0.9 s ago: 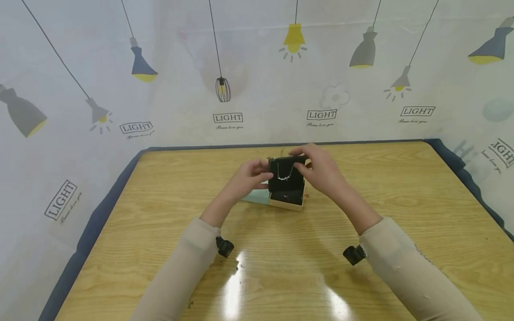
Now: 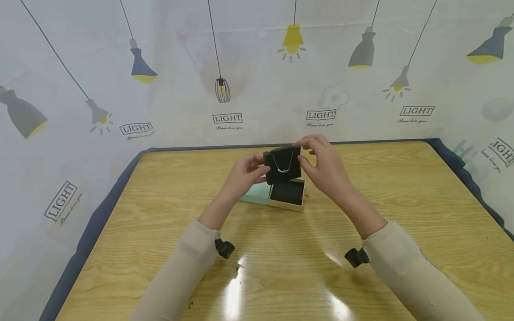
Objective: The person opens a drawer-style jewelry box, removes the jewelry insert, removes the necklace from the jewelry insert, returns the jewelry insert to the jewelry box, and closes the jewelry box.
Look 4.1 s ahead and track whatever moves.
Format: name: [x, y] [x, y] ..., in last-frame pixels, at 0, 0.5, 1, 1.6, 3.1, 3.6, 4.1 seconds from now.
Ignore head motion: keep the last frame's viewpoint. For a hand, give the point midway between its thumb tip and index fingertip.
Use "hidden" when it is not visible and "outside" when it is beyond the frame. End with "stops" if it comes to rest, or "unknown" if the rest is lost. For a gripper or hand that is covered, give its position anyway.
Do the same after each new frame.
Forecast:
left hand: [269, 166] [271, 162] [275, 160] [277, 159] [282, 171] stops
right hand: [295, 152] [292, 152] [289, 154] [286, 157] [289, 167] stops

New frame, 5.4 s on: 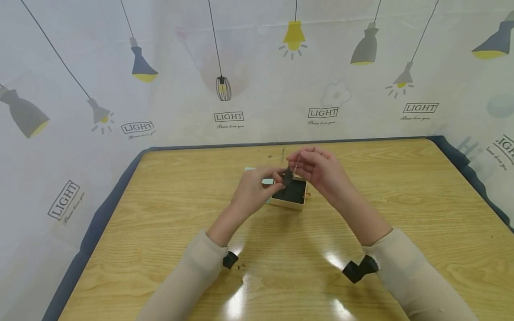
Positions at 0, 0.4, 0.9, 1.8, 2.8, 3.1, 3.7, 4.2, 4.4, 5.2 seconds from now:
black foam jewelry insert: [288, 176] [290, 171] [290, 169] [280, 169] [270, 166] [271, 166] [275, 170] [282, 171] [282, 170] [282, 165]
thin silver necklace: [296, 168] [304, 167] [308, 164] [298, 181] [303, 162] [297, 170] [291, 176] stops
left hand: [283, 185] [283, 186] [280, 183] [266, 178] [253, 172] [256, 172] [263, 176] [276, 168] [282, 167] [285, 166]
right hand: [297, 154] [307, 146] [318, 143] [325, 141] [331, 137] [316, 142] [293, 155] [287, 159] stops

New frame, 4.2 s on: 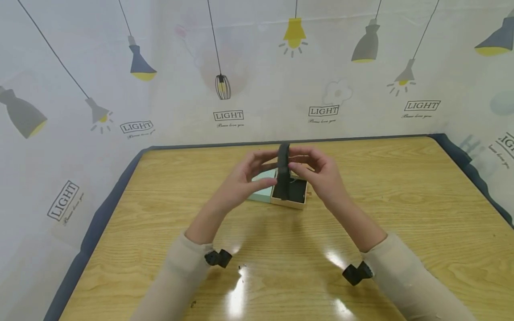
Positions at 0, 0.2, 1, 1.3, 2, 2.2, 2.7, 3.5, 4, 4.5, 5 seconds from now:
right hand: [288, 159] [288, 160] [288, 160] [289, 160] [290, 162] [290, 163] [290, 165] stops

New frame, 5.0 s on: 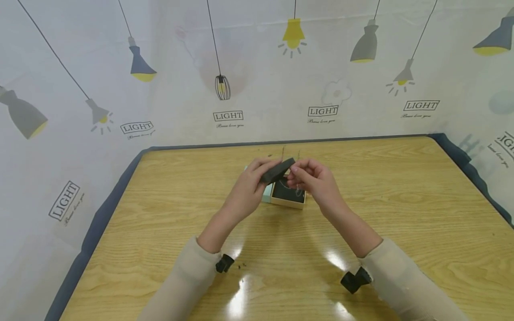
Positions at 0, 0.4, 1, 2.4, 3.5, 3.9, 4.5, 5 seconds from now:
thin silver necklace: [296, 187] [297, 186] [300, 184] [326, 170] [343, 165] [349, 162] [356, 160] [358, 169]
right hand: [291, 168] [291, 167] [297, 163] [324, 149] [343, 145] [349, 141] [355, 138] [356, 148]

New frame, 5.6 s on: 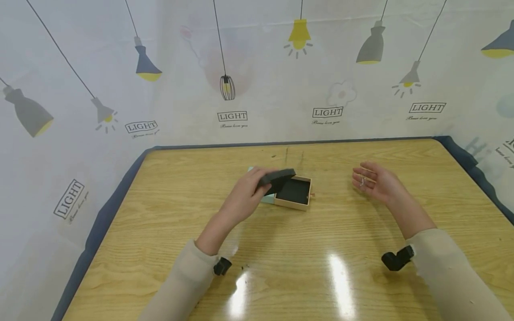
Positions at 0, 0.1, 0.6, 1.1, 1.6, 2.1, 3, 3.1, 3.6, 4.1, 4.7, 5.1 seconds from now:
black foam jewelry insert: [277, 178] [277, 178] [277, 179] [278, 179] [278, 179] [279, 179] [281, 184] [281, 186] [283, 191] [288, 195] [290, 194] [292, 192]
left hand: [275, 177] [275, 177] [275, 177] [276, 178] [276, 177] [276, 177] [278, 178] [279, 179] [281, 182] stops
right hand: [356, 163] [355, 163] [354, 167] [356, 168] [355, 169] [347, 170] [317, 176] [314, 178] [303, 187] [300, 194] [303, 190] [305, 184]

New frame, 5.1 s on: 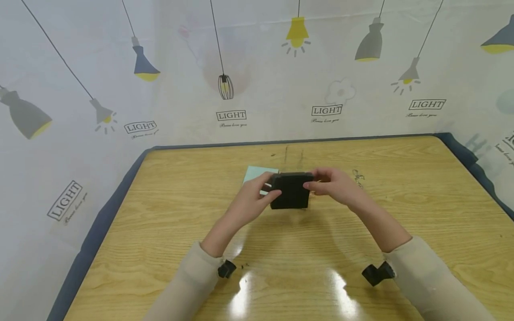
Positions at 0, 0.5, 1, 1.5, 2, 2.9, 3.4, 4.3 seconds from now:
black foam jewelry insert: [291, 191] [295, 182] [296, 174] [297, 167] [297, 174] [294, 186] stops
left hand: [282, 183] [280, 180] [278, 179] [275, 180] [271, 184] [269, 192] stops
right hand: [304, 183] [307, 174] [307, 166] [310, 162] [309, 167] [308, 174] [306, 177] [297, 189]

